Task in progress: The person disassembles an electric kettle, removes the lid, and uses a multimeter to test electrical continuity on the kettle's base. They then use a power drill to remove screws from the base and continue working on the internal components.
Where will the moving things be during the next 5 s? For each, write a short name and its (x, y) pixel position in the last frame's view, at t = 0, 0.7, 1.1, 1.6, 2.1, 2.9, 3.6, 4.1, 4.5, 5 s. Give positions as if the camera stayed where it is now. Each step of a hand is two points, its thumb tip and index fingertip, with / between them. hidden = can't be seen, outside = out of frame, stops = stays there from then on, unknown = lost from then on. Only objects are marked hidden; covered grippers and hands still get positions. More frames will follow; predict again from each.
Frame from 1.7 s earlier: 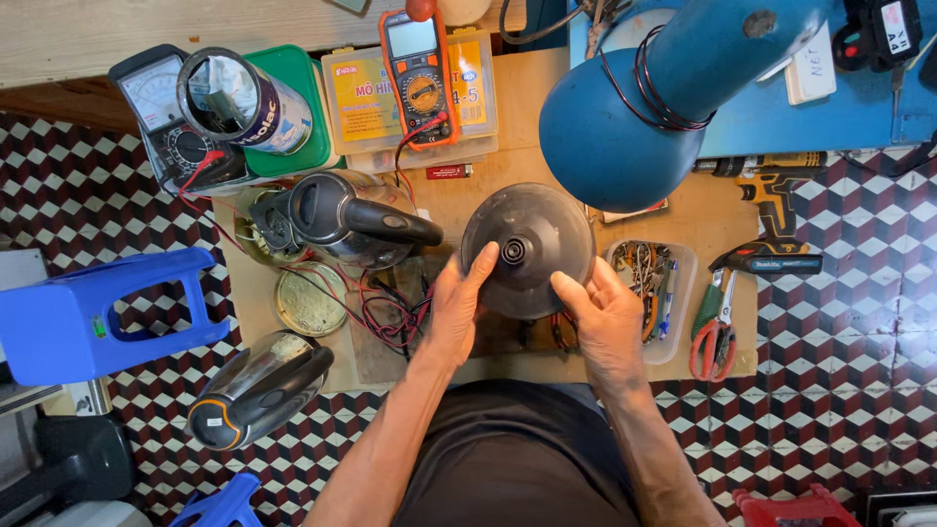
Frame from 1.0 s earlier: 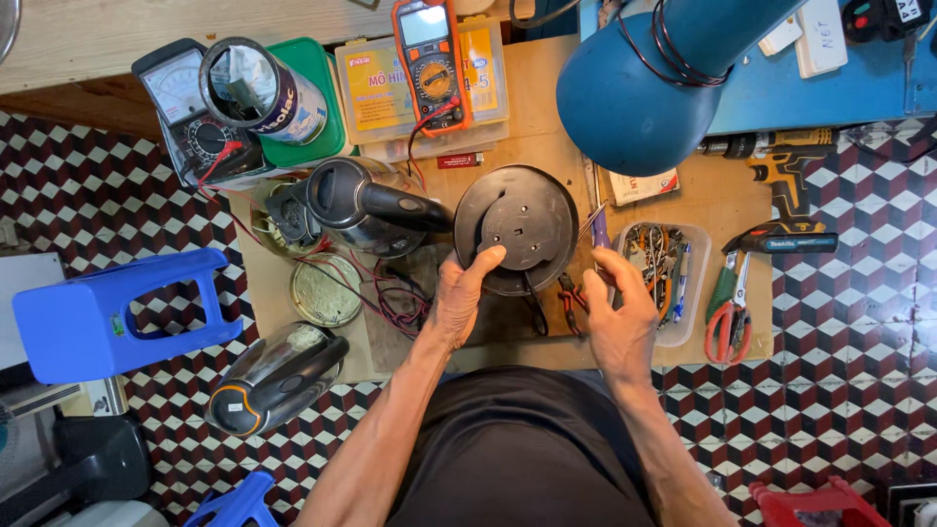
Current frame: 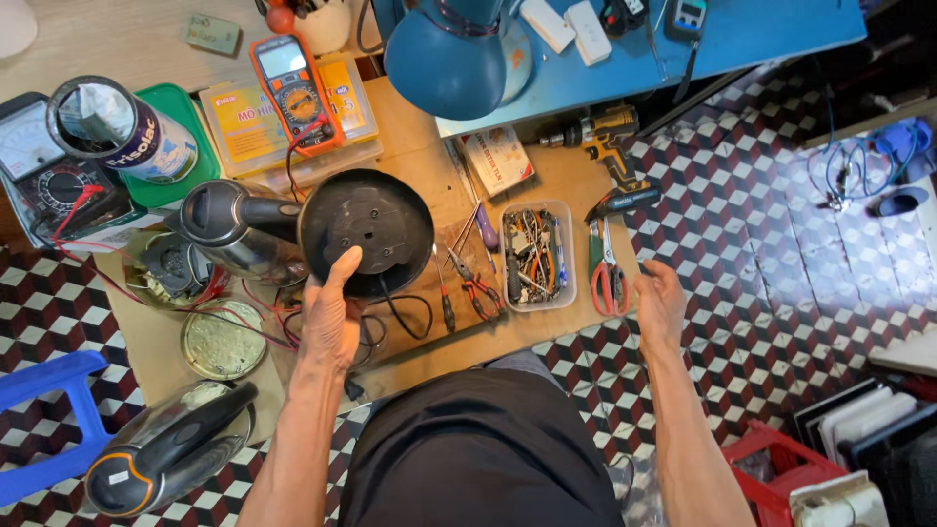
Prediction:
round black kettle power base: (366, 233) (424, 273) (411, 249) (441, 228) (436, 236) (440, 241) (443, 244) stops
yellow and black cordless drill: (605, 148) (615, 159) (674, 235) (617, 300) (541, 294) (531, 293) (535, 298) stops
left hand: (356, 257)/(352, 237) (418, 290)/(406, 277) (401, 263)/(398, 257) (427, 237)/(432, 235) (425, 247)/(431, 242) (428, 251)/(435, 247) (436, 256)/(433, 253) stops
right hand: (639, 275)/(642, 265) (609, 185)/(618, 179) (655, 266)/(664, 252) (625, 305)/(622, 281) (568, 298)/(570, 281) (558, 301)/(562, 291) (557, 313)/(556, 290) (561, 321)/(553, 300) stops

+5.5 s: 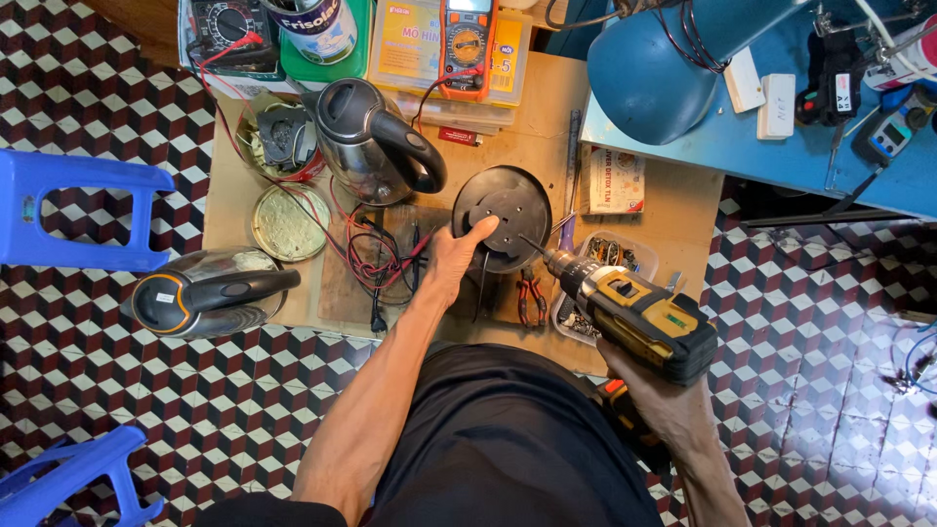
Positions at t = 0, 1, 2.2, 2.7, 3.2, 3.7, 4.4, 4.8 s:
round black kettle power base: (502, 220) (504, 217) (509, 222) (506, 221) (501, 238) (501, 238) (502, 247) (497, 250)
yellow and black cordless drill: (640, 324) (631, 326) (608, 328) (608, 330) (628, 310) (629, 315) (620, 315) (617, 312)
left hand: (493, 225)/(489, 219) (497, 237)/(496, 227) (502, 238)/(497, 230) (498, 238)/(494, 228) (492, 249)/(491, 242) (491, 249)/(490, 243) (494, 259)/(489, 251) (487, 259)/(482, 251)
right hand: (605, 350)/(612, 330) (601, 358)/(610, 334) (592, 359)/(595, 343) (588, 360)/(590, 342) (596, 338)/(603, 318) (597, 342)/(604, 329) (590, 335)/(598, 317) (587, 342)/(597, 325)

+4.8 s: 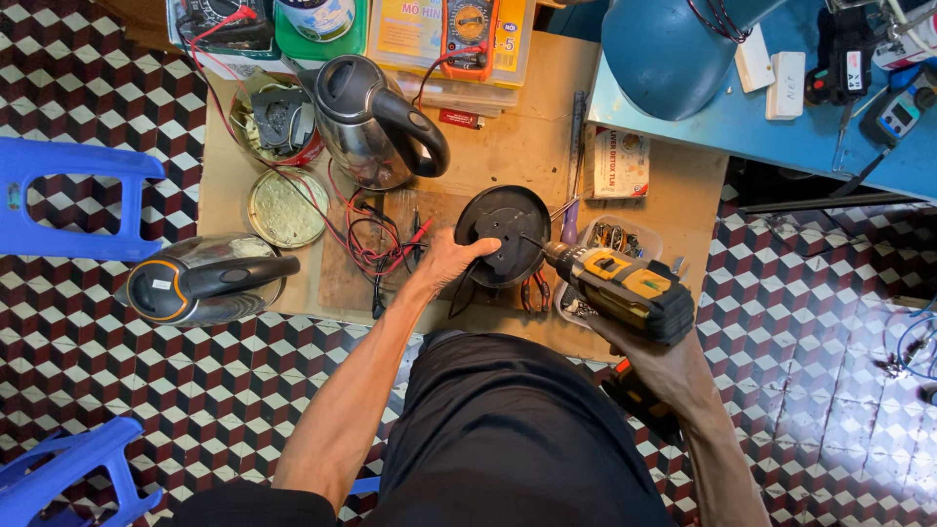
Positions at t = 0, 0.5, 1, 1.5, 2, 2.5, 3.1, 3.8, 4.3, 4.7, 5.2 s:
round black kettle power base: (502, 236) (513, 236) (517, 234) (513, 231) (506, 219) (507, 216) (491, 220) (457, 209) stops
yellow and black cordless drill: (627, 297) (629, 289) (634, 289) (637, 279) (627, 261) (632, 256) (636, 264) (659, 286) (660, 281) (660, 280) (667, 287)
left hand: (493, 244)/(487, 237) (506, 245)/(499, 242) (508, 243)/(502, 240) (508, 239)/(498, 237) (502, 227)/(495, 225) (502, 224)/(496, 220) (486, 224)/(480, 218) (489, 215)/(489, 214) (532, 180)/(547, 173) (531, 175)/(547, 169) (523, 172)/(535, 177)
right hand: (597, 327)/(605, 310) (592, 312)/(605, 313) (597, 308)/(609, 323) (599, 294)/(602, 299) (589, 263)/(588, 269) (601, 252)/(596, 256) (624, 257)/(613, 247) (658, 285)/(641, 267) (663, 285)/(641, 268) (664, 284)/(642, 266) (667, 292)/(650, 271)

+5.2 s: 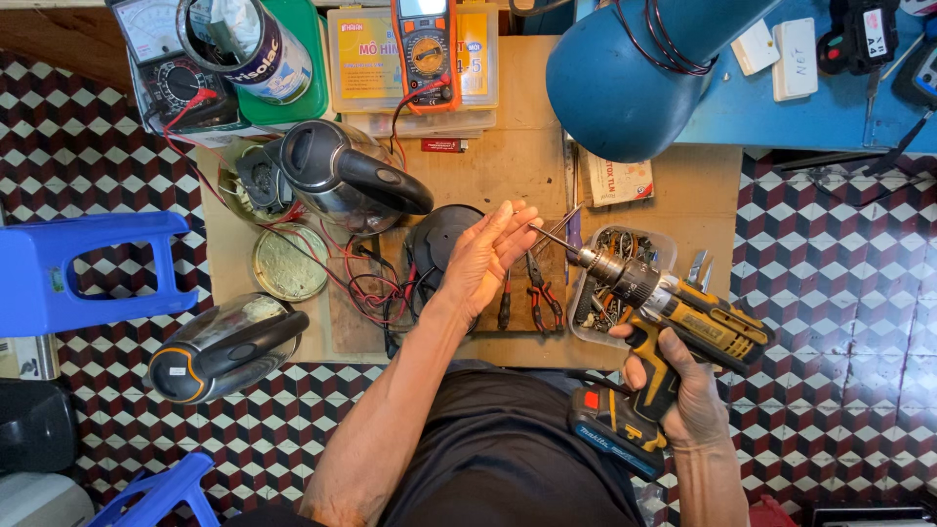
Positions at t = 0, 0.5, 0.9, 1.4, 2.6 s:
yellow and black cordless drill: (671, 325) (698, 342) (710, 357) (728, 424) (726, 213)
left hand: (503, 210)/(520, 207) (501, 213)/(516, 211) (505, 220)/(515, 213) (528, 233)/(527, 234) (528, 314)/(532, 330)
right hand: (670, 334)/(652, 306) (699, 347)/(684, 322) (708, 361)/(698, 335) (717, 407)/(722, 386) (735, 194)/(708, 197)

